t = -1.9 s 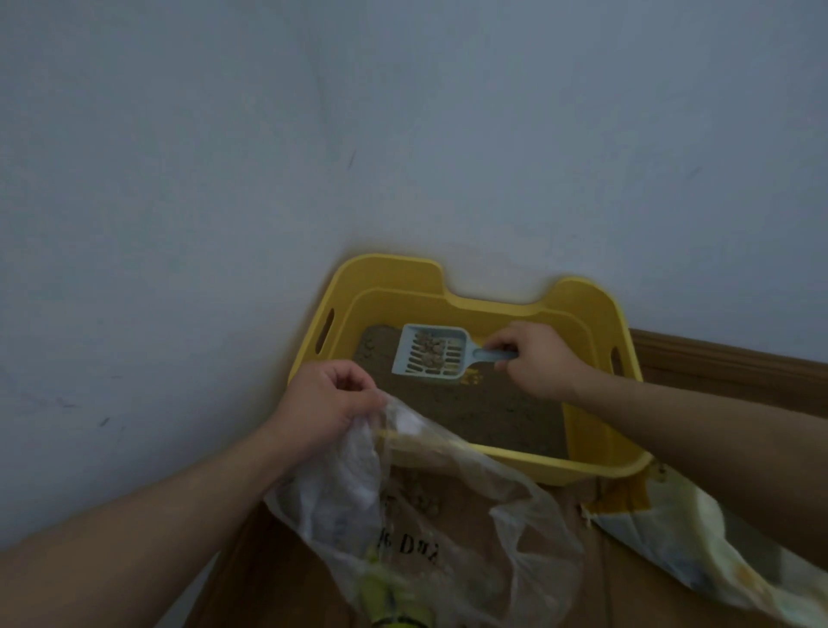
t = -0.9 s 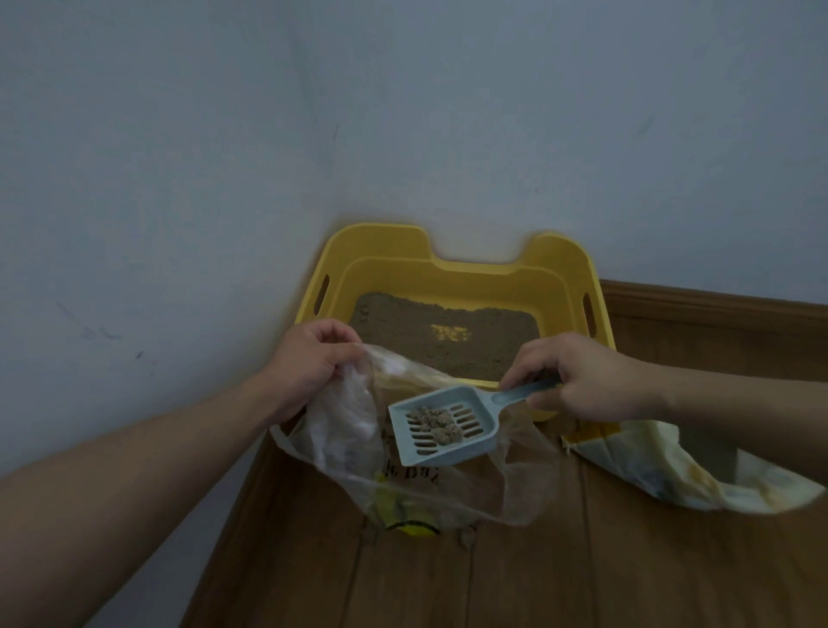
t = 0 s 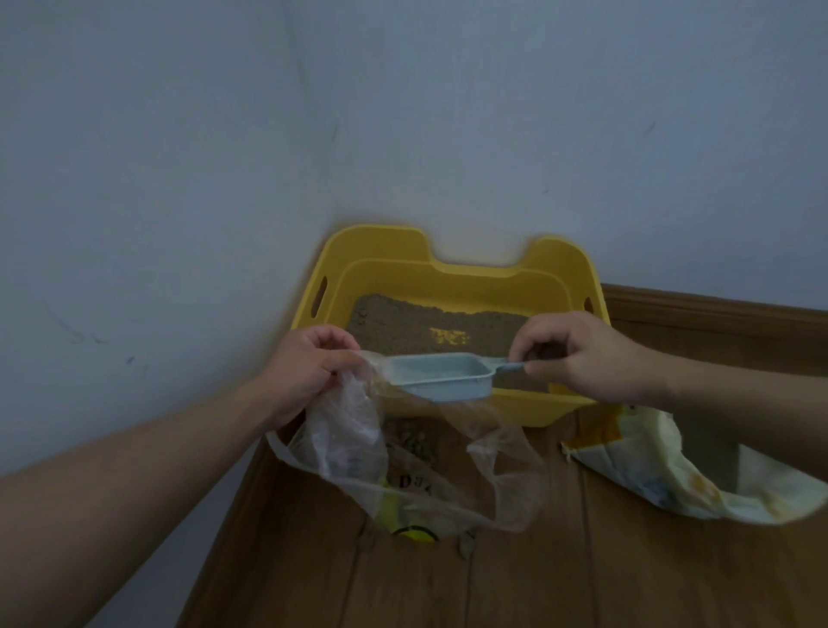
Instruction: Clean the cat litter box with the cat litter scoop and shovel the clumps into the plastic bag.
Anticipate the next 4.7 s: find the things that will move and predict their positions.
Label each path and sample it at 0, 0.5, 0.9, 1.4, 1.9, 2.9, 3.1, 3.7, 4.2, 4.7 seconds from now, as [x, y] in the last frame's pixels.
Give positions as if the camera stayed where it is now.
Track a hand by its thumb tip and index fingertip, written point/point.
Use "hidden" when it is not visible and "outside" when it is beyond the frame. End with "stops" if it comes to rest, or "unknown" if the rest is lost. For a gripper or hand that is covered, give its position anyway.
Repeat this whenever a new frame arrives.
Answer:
light blue slotted litter scoop: [453, 375] [466, 321] [463, 322] [411, 317] [392, 317] [409, 305] [422, 306] [453, 348] [445, 424] [432, 426]
translucent smiley-face plastic bag: [405, 456] [408, 447] [404, 437] [390, 430] [388, 429] [393, 435] [396, 438] [398, 447] [385, 453] [384, 457]
left hand: [369, 372]/[360, 357] [371, 360]/[365, 346] [376, 349]/[367, 337] [366, 343]/[360, 332] [363, 347]/[360, 335] [369, 344]/[363, 336] [368, 349]/[363, 337] [364, 350]/[359, 341] [365, 361]/[361, 343] [362, 359]/[357, 349]
right hand: [521, 369]/[512, 368] [526, 320]/[503, 312] [499, 312]/[493, 318] [435, 309]/[436, 316] [421, 316]/[411, 309] [458, 311]/[444, 300] [475, 313]/[461, 301] [519, 348]/[501, 332] [510, 395]/[483, 388] [495, 399]/[474, 408]

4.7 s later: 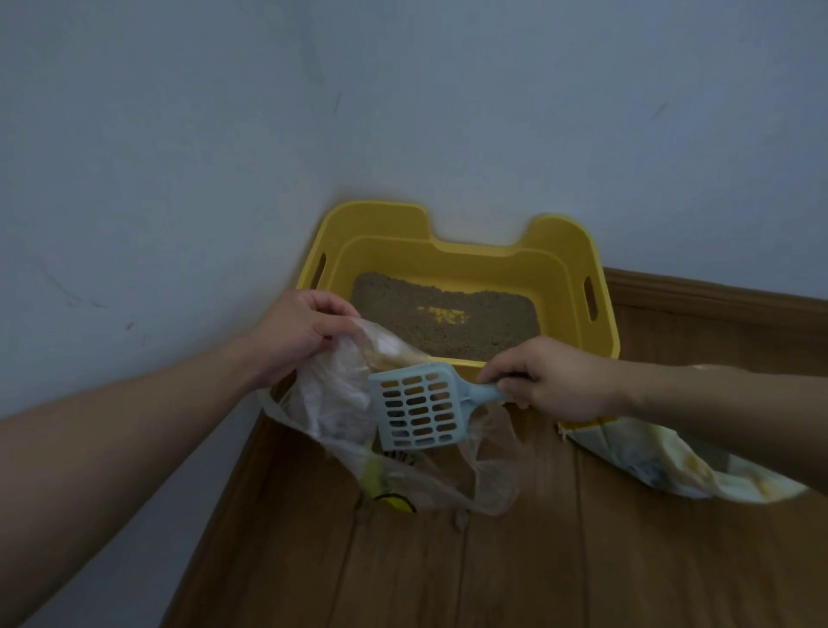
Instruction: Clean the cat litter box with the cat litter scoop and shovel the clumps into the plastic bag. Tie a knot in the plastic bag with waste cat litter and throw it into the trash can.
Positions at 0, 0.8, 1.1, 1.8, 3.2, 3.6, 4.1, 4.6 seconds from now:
light blue slotted litter scoop: [433, 404] [446, 286] [401, 273] [377, 293] [387, 299] stops
translucent smiley-face plastic bag: [384, 434] [395, 422] [396, 413] [388, 409] [379, 435] [381, 431] [374, 452] [401, 415]
left hand: [364, 337]/[359, 326] [371, 342]/[366, 330] [375, 338]/[371, 321] [361, 331]/[361, 318] [382, 344]/[381, 347] [388, 338]/[374, 348] [397, 330]/[375, 340] [448, 322]/[445, 289]
right hand: [496, 379]/[474, 388] [497, 325]/[494, 319] [436, 308]/[432, 305] [388, 346]/[381, 334] [469, 451]/[459, 431] [473, 446]/[465, 446] [456, 419]/[479, 426] [446, 333]/[454, 337]

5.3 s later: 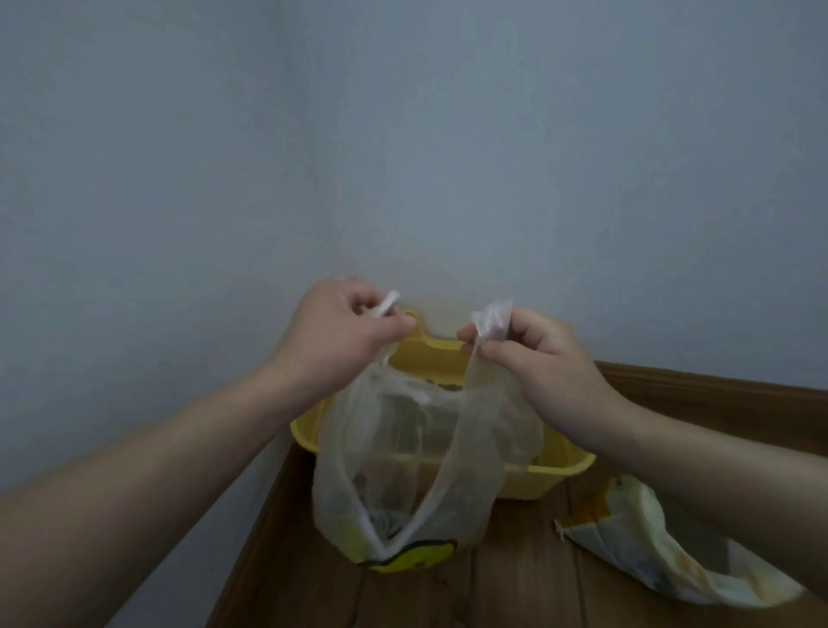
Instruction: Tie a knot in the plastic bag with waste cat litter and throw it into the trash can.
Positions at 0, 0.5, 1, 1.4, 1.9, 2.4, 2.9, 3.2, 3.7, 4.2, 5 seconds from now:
translucent smiley-face plastic bag: [417, 460] [431, 481] [421, 478] [416, 492] [432, 492] [453, 498] [436, 477] [425, 488] [417, 467] [424, 399] [425, 421]
left hand: [416, 317]/[400, 328] [465, 325]/[462, 352] [480, 351]/[466, 329] [478, 390]/[465, 341] [485, 376]/[449, 370] [490, 406]/[451, 385] [456, 377]/[429, 374] [449, 404]/[426, 377] [444, 326]/[434, 338] [317, 345]/[309, 358] [348, 304]/[342, 304]
right hand: [479, 341]/[483, 352] [454, 365]/[443, 340] [443, 338]/[432, 364] [452, 360]/[428, 353] [457, 330]/[456, 346] [471, 324]/[474, 349] [444, 355]/[466, 389] [469, 394]/[458, 366] [446, 343]/[458, 353] [531, 336]/[538, 354] [533, 316]/[530, 312]

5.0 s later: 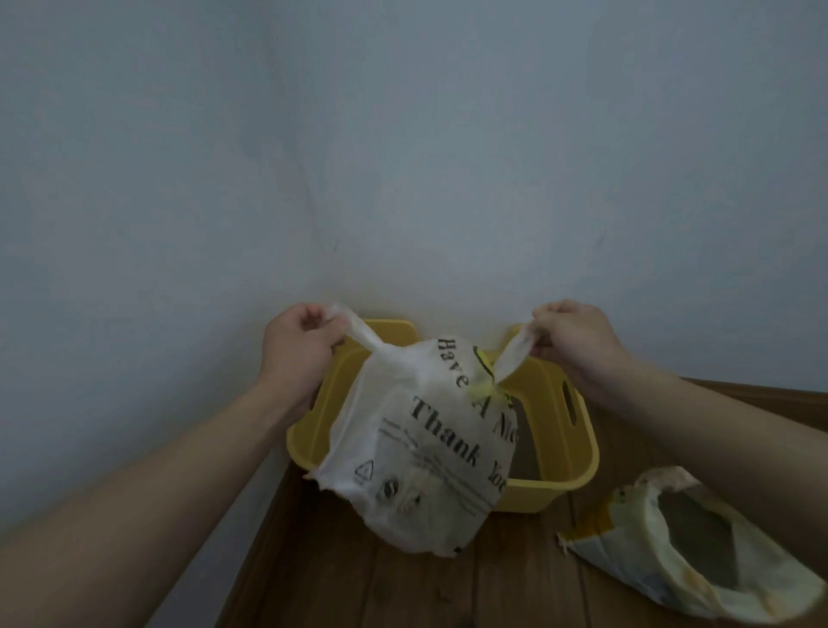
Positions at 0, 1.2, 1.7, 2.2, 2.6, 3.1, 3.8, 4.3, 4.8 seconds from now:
translucent smiley-face plastic bag: [423, 440] [449, 457] [461, 463] [433, 464] [436, 437] [456, 178] hidden hidden hidden
left hand: [344, 322]/[337, 323] [439, 335]/[425, 327] [455, 354]/[437, 322] [468, 354]/[462, 360] [458, 329]/[450, 323] [547, 196]/[401, 137] unknown
right hand: [531, 330]/[528, 326] [430, 341]/[440, 300] [462, 349]/[452, 304] [447, 342]/[444, 308] [442, 326]/[439, 302] [493, 46]/[508, 28] unknown

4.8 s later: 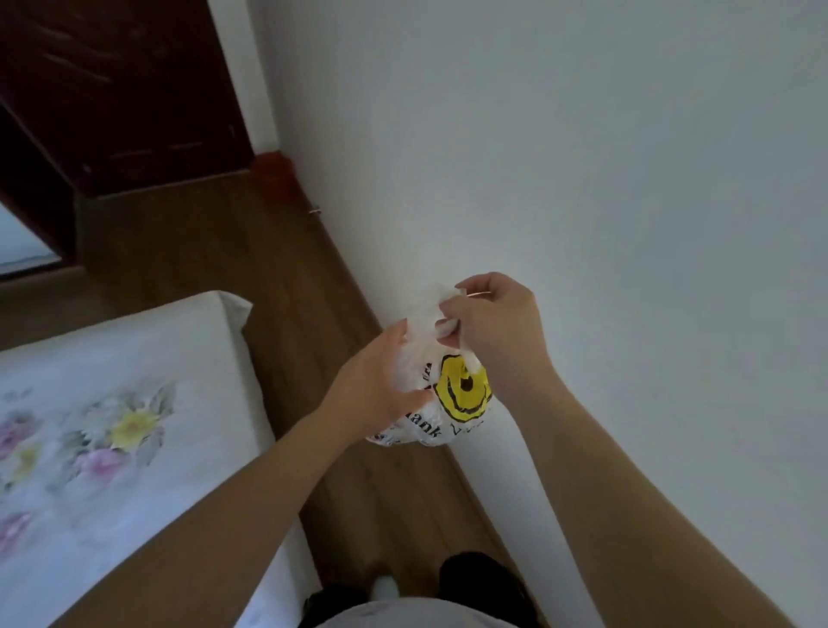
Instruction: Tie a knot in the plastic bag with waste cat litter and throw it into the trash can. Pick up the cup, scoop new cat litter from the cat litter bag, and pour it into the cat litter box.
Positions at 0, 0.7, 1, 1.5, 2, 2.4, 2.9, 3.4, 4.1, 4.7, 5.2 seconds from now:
translucent smiley-face plastic bag: [436, 378] [253, 171] [198, 118] [189, 48] [193, 25] [227, 67] [261, 138] [256, 127] [201, 30] hidden hidden
left hand: [441, 387]/[422, 328] [261, 178]/[222, 148] [204, 120]/[179, 103] [189, 55]/[178, 41] [196, 33]/[194, 23] [225, 75]/[229, 68] [258, 141]/[261, 138] [251, 125]/[255, 125] [199, 16]/[209, 22] outside/[232, 9] [130, 59]/[153, 78]
right hand: [449, 309]/[451, 295] [231, 115]/[230, 105] [184, 77]/[184, 68] [183, 15]/[184, 12] [196, 6]/[199, 5] [231, 51]/[233, 49] [265, 127]/[267, 127] [258, 121]/[266, 125] [216, 24]/[232, 30] [199, 5]/[212, 22] [63, 66]/[67, 92]

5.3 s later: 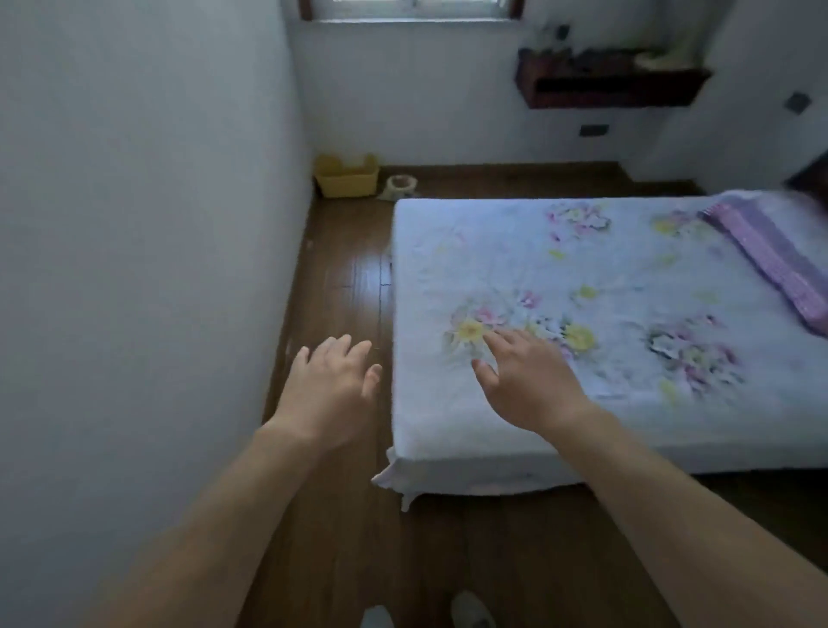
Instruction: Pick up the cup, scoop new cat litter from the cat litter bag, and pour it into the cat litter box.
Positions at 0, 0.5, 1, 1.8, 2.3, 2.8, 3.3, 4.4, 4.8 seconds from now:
left hand: [375, 364]/[368, 341] [743, 406]/[725, 385] outside outside outside outside outside outside outside
right hand: [477, 356]/[484, 341] outside outside outside outside outside outside outside outside

